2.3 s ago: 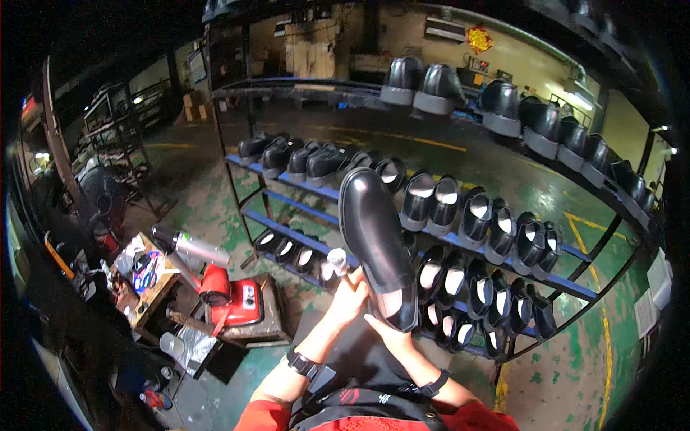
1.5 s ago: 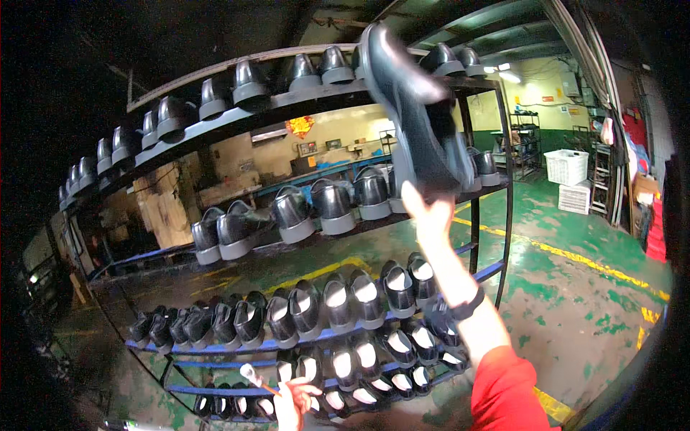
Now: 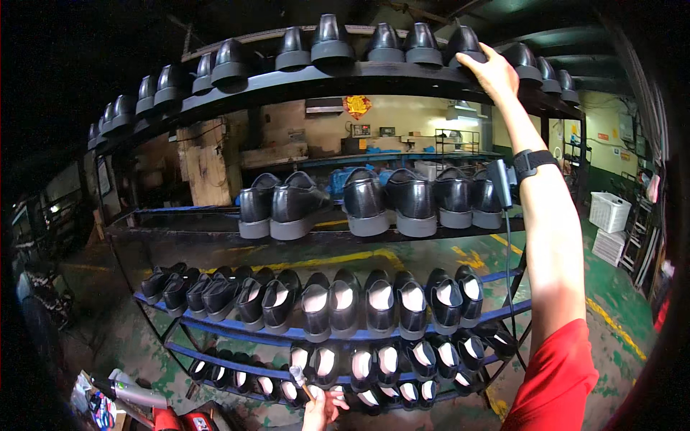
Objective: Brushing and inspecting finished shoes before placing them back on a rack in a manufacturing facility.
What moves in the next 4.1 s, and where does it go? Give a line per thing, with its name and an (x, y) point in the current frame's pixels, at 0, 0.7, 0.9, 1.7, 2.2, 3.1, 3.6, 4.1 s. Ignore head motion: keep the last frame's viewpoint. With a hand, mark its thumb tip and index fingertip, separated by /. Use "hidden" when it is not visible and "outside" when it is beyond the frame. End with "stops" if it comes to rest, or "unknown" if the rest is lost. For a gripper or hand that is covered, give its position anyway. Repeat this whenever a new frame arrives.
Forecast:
black leather shoe: (464, 48) (492, 46) (524, 55) (254, 421) (211, 403) (197, 399) (198, 402) (205, 408)
small wooden-handled brush: (305, 388) (313, 379) (300, 394) outside outside outside outside outside
left hand: (313, 389)/(338, 392) (325, 386)/(348, 390) (313, 396)/(335, 399) outside outside outside outside outside
right hand: (459, 58)/(481, 43) (485, 47)/(508, 39) (525, 71)/(551, 60) (295, 406)/(289, 392) (233, 377)/(229, 371) (199, 378)/(194, 364) (202, 388)/(191, 370) (227, 383)/(211, 370)

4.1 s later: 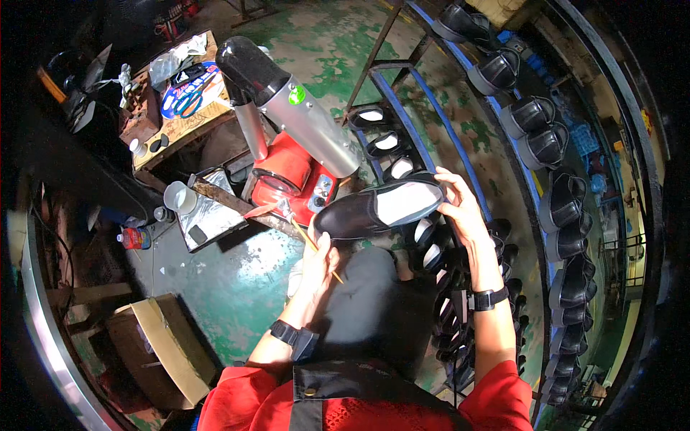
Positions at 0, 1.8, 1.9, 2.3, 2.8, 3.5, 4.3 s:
black leather shoe: (379, 208) (401, 306) (399, 307) (396, 313) (395, 315) (386, 326) (425, 308)
small wooden-handled brush: (306, 237) (359, 295) (361, 302) (378, 320) (373, 320) (342, 288) (407, 265)
left hand: (327, 234)/(322, 220) (346, 306)/(346, 295) (347, 314)/(347, 304) (362, 328)/(364, 319) (358, 329)/(360, 319) (333, 305)/(338, 297) (398, 291)/(404, 276)
right hand: (437, 211)/(436, 176) (417, 350)/(435, 324) (414, 352)/(432, 326) (408, 358)/(429, 335) (409, 359)/(429, 339) (408, 366)/(420, 356) (426, 361)/(434, 347)

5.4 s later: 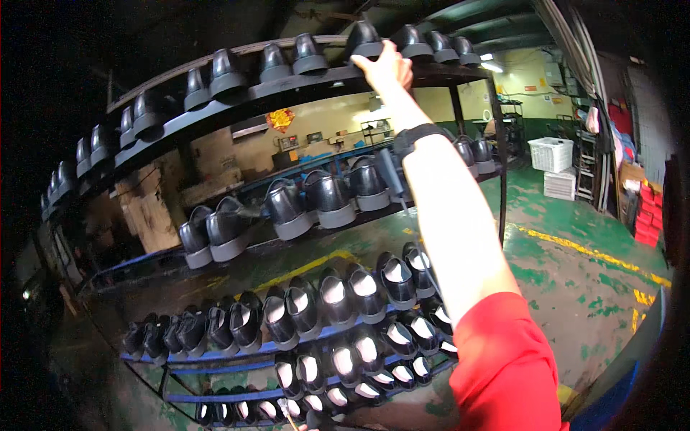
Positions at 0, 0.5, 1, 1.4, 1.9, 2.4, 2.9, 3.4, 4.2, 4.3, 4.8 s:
black leather shoe: (364, 42) (383, 42) (374, 44) (374, 44) hidden hidden hidden hidden hidden hidden hidden
black leather shoe: (308, 56) (308, 56) (316, 52) (337, 40) (289, 405) outside (220, 425) (221, 426) (221, 423) (224, 427) (232, 430)
small wooden-handled brush: (290, 418) (293, 419) (295, 419) (296, 429) outside outside outside outside outside stops
left hand: outside/(304, 428) outside outside outside outside outside outside outside outside stops
right hand: (355, 59)/(386, 46) (375, 57)/(402, 52) (313, 55)/(335, 30) (328, 55)/(361, 27) (327, 392)/(316, 374) (265, 417)/(263, 405) (214, 411)/(211, 399) (210, 423)/(199, 405) (204, 425)/(188, 407) (211, 429)/(192, 414) (219, 426)/(198, 419)

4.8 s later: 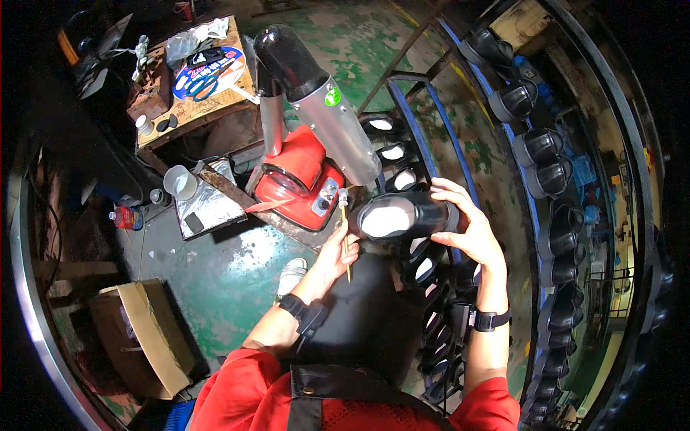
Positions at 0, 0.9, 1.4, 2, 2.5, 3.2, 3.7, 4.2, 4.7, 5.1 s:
black leather shoe: (404, 218) (396, 227) (399, 284) (404, 342) (397, 343) (394, 336) (404, 321) (402, 329) (437, 328) hidden
small wooden-handled brush: (345, 228) (334, 209) (341, 251) (347, 288) (343, 311) (350, 282) (307, 278) (340, 308) (352, 342) (389, 348)
left hand: (344, 223)/(351, 228) (333, 208)/(338, 204) (342, 253)/(345, 252) (343, 304)/(347, 297) (363, 309)/(366, 315) (375, 287)/(376, 291) (330, 276)/(338, 278) (362, 307)/(360, 306) (381, 347)/(382, 346) (412, 346)/(404, 349)
right hand: (436, 239)/(436, 198) (448, 257)/(447, 211) (448, 322)/(441, 306) (430, 374)/(433, 359) (417, 375)/(417, 370) (420, 376)/(415, 366) (413, 367)/(425, 352) (402, 373)/(410, 360) (434, 371)/(438, 364) outside

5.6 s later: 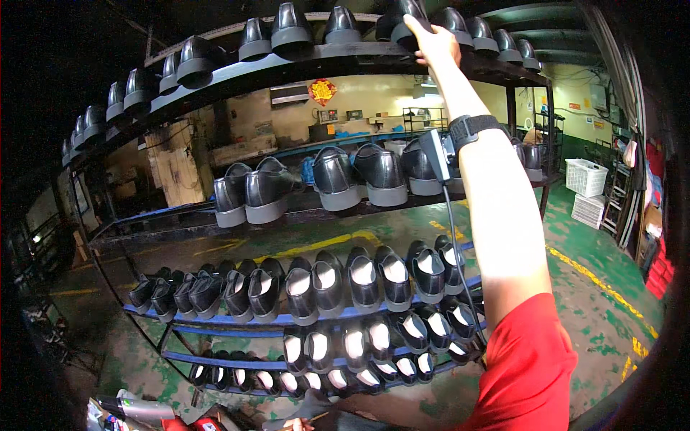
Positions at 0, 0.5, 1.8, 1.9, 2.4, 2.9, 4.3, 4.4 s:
black leather shoe: (343, 27) (340, 28) (255, 393) (245, 399) (216, 399) (212, 401) (214, 417) (213, 418)
small wooden-handled brush: (307, 420) (313, 417) outside outside outside outside stops
left hand: (296, 420)/(306, 427) (297, 418)/(308, 424) outside outside outside outside stops
right hand: (402, 20)/(422, 29) (346, 20)/outside (278, 389)/(276, 369) (265, 396)/(261, 375) (229, 397)/(228, 377) (223, 406)/(214, 383) (232, 425)/(206, 410) (232, 426)/(206, 413)

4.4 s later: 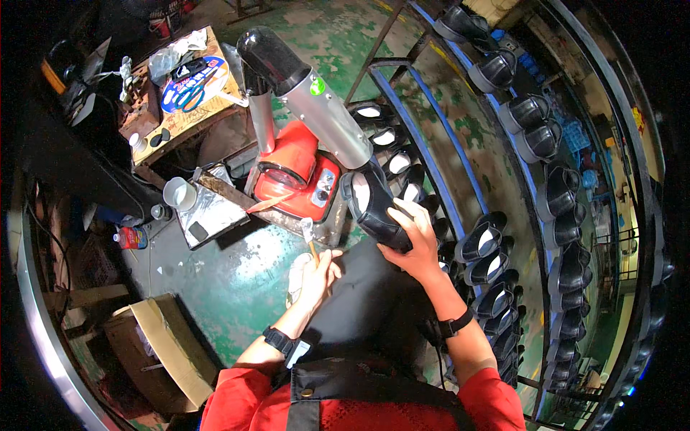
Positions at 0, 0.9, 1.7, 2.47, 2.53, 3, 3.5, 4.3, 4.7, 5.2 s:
black leather shoe: (375, 205) (405, 227) (432, 284) (408, 306) (409, 306) (423, 298) (419, 302) (431, 292) (479, 292) (490, 295)
small wooden-handled brush: (314, 251) (317, 257) (364, 252) (381, 253) (385, 251) (368, 285) (379, 306) (378, 285) (407, 292) (439, 307)
left hand: (327, 251)/(339, 254) (332, 257)/(340, 259) (358, 268)/(363, 263) (384, 276)/(384, 251) (387, 274)/(386, 250) (358, 300)/(356, 290) (368, 313)/(365, 302) (367, 301)/(365, 289) (395, 307)/(398, 292) (422, 317)/(436, 306)
right hand: (386, 242)/(394, 208) (407, 268)/(426, 242) (427, 322)/(458, 301) (412, 349)/(431, 317) (410, 349)/(426, 319) (424, 335)/(424, 331) (423, 334)/(422, 330) (425, 343)/(431, 330) (456, 352)/(473, 328) (460, 359)/(485, 333)

